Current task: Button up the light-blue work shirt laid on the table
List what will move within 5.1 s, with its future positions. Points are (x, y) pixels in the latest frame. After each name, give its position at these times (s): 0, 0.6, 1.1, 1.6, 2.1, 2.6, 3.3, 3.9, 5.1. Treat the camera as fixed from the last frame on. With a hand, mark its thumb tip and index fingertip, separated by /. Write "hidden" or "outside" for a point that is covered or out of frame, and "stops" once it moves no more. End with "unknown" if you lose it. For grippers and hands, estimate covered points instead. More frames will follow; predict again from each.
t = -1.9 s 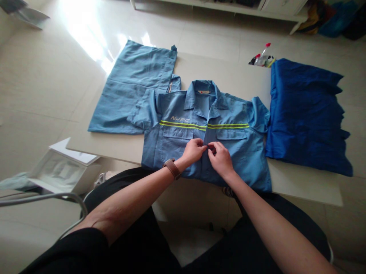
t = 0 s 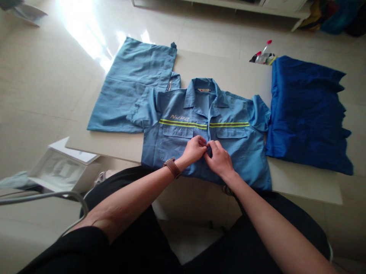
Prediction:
right hand: (205, 151)/(205, 147) (207, 151)/(210, 140) (209, 147)/(208, 146) stops

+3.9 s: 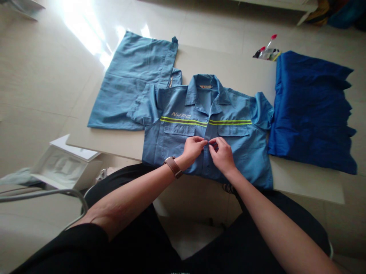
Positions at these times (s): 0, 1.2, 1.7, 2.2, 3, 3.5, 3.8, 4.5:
left hand: (209, 142)/(207, 142) (208, 141)/(206, 142) (208, 142)/(206, 142) (209, 141)/(206, 141) (209, 141)/(204, 140) (208, 141)/(200, 139) stops

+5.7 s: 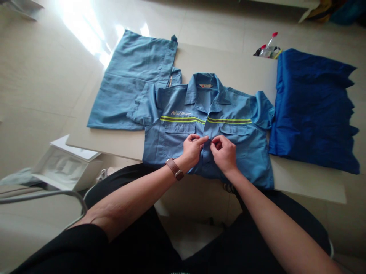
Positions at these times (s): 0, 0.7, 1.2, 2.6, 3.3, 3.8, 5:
light-blue work shirt with yellow stripes: (206, 132) (207, 132) (207, 132) (204, 136) (208, 141) (206, 138) (207, 137)
left hand: (210, 137)/(198, 137) (210, 139)/(199, 136) (212, 140)/(201, 135) (203, 151)/(208, 144) (205, 140)/(208, 140) (203, 131)/(205, 130) (205, 127)/(210, 128)
right hand: (213, 143)/(212, 145) (212, 142)/(212, 140) (210, 141)/(210, 140) (212, 143)/(209, 137) (214, 130)/(209, 127) (212, 129)/(210, 127) (212, 129)/(211, 123)

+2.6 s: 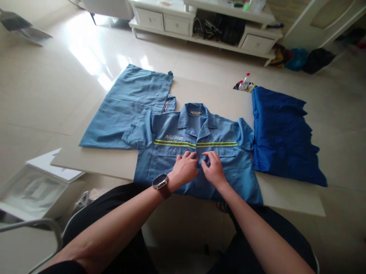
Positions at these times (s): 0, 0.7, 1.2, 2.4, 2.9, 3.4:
left hand: (196, 169)/(200, 162) (198, 158)/(200, 158) (195, 149)/(197, 148) (197, 147)/(201, 147) (201, 145)/(200, 146) (202, 144)/(201, 142)
right hand: (204, 161)/(201, 155) (205, 149)/(201, 146) (204, 148)/(201, 146) (203, 148)/(202, 142) (203, 146)/(204, 143) (204, 142)/(208, 140)

